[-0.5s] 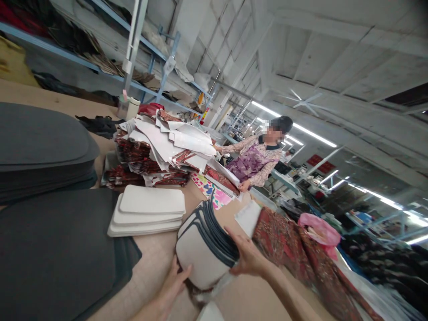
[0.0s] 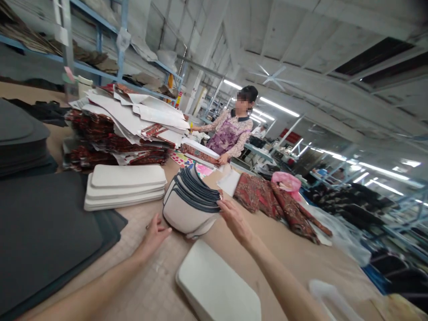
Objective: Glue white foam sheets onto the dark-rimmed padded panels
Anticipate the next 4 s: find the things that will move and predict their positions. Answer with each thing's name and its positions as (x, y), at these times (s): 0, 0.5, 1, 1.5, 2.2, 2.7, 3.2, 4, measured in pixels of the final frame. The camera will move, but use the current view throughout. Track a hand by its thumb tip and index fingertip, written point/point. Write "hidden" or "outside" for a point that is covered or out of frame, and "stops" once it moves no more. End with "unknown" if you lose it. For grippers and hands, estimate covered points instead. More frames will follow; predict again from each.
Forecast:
red patterned and white fabric strip: (203, 228) (202, 238) (223, 212) (230, 236) (207, 238) stops
left hand: (170, 226)/(159, 214) (177, 238)/(184, 219) (174, 236)/(180, 216) (175, 240)/(180, 216) (172, 239)/(181, 217) (171, 233)/(177, 215) (169, 236)/(173, 213) (167, 233)/(166, 216)
right hand: (221, 214)/(213, 203) (243, 240)/(240, 244) (224, 206)/(225, 207) (246, 221)/(246, 218) (209, 223)/(203, 210) (209, 221)/(204, 210) (211, 214)/(205, 208) (211, 223)/(203, 216)

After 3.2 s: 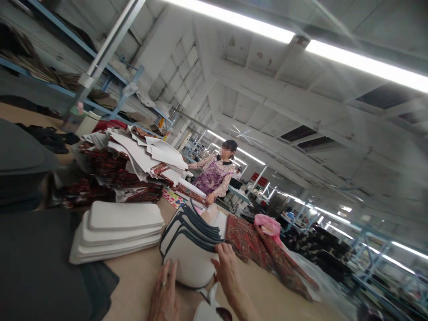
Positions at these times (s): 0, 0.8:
stack of dark-rimmed padded panels: (191, 246) (200, 251)
left hand: (166, 299)/(175, 263) (171, 291)/(176, 264)
right hand: (219, 261)/(213, 254) (222, 272)/(214, 263)

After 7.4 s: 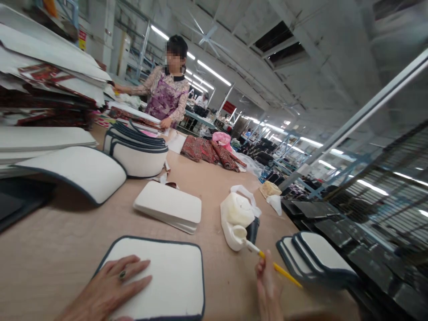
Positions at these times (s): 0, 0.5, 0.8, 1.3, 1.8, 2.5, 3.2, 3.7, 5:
yellow-handled glue brush: (273, 265) (247, 236) (200, 212) (187, 178) (177, 180) (162, 187) (218, 204) (211, 215) (227, 247)
left hand: outside/(147, 282) outside/(144, 292) (145, 244)/(153, 242) (153, 214)/(161, 213) (150, 216)/(162, 212) (153, 185)/(158, 183) (145, 211)/(157, 193) (136, 275)/(158, 261) (122, 296)/(144, 288)
right hand: (269, 253)/(267, 263) (246, 228)/(242, 229) (203, 206)/(201, 210) (178, 176)/(180, 180) (170, 179)/(173, 183) (153, 185)/(155, 191) (209, 201)/(207, 202) (195, 211)/(195, 212) (213, 247)/(214, 251)

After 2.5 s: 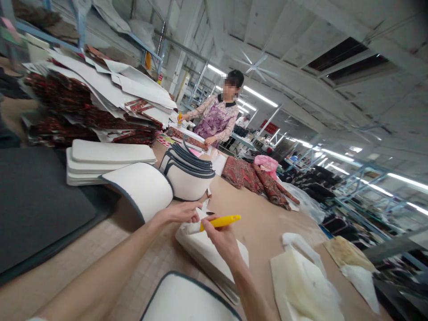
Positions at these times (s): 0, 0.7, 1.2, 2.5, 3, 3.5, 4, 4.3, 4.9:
yellow-handled glue brush: (214, 223) (292, 276) (296, 312) outside outside outside (273, 286) (257, 276) (253, 273)
left hand: (201, 213)/(204, 209) (190, 246)/(203, 224) outside outside outside outside (189, 248)/(203, 232) (188, 239)/(198, 225) (185, 241)/(191, 233)
right hand: (205, 219)/(205, 224) (277, 267)/(268, 261) (268, 292)/(259, 281) outside outside outside (258, 278)/(254, 262) (245, 287)/(244, 264) (238, 275)/(239, 260)

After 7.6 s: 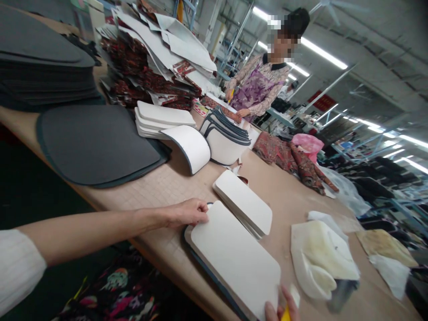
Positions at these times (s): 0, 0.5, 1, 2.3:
white foam sheet: (235, 257) (229, 255) (229, 255) (229, 249)
yellow-handled glue brush: hidden hidden outside (280, 313)
left hand: (206, 224)/(205, 221) (197, 220)/(196, 219) (197, 218)/(199, 221) (199, 222)/(223, 236)

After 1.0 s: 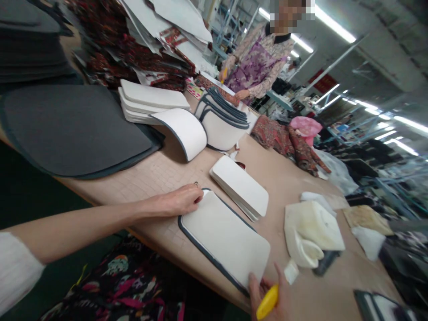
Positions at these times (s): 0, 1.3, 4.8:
dark-rimmed padded panel: (184, 130) (184, 130) (246, 234)
white foam sheet: (226, 237) (228, 231) (208, 226)
yellow-handled glue brush: (276, 291) (273, 282) hidden
left hand: (193, 205)/(196, 208) (196, 208)/(220, 220) (222, 202)/(216, 199)

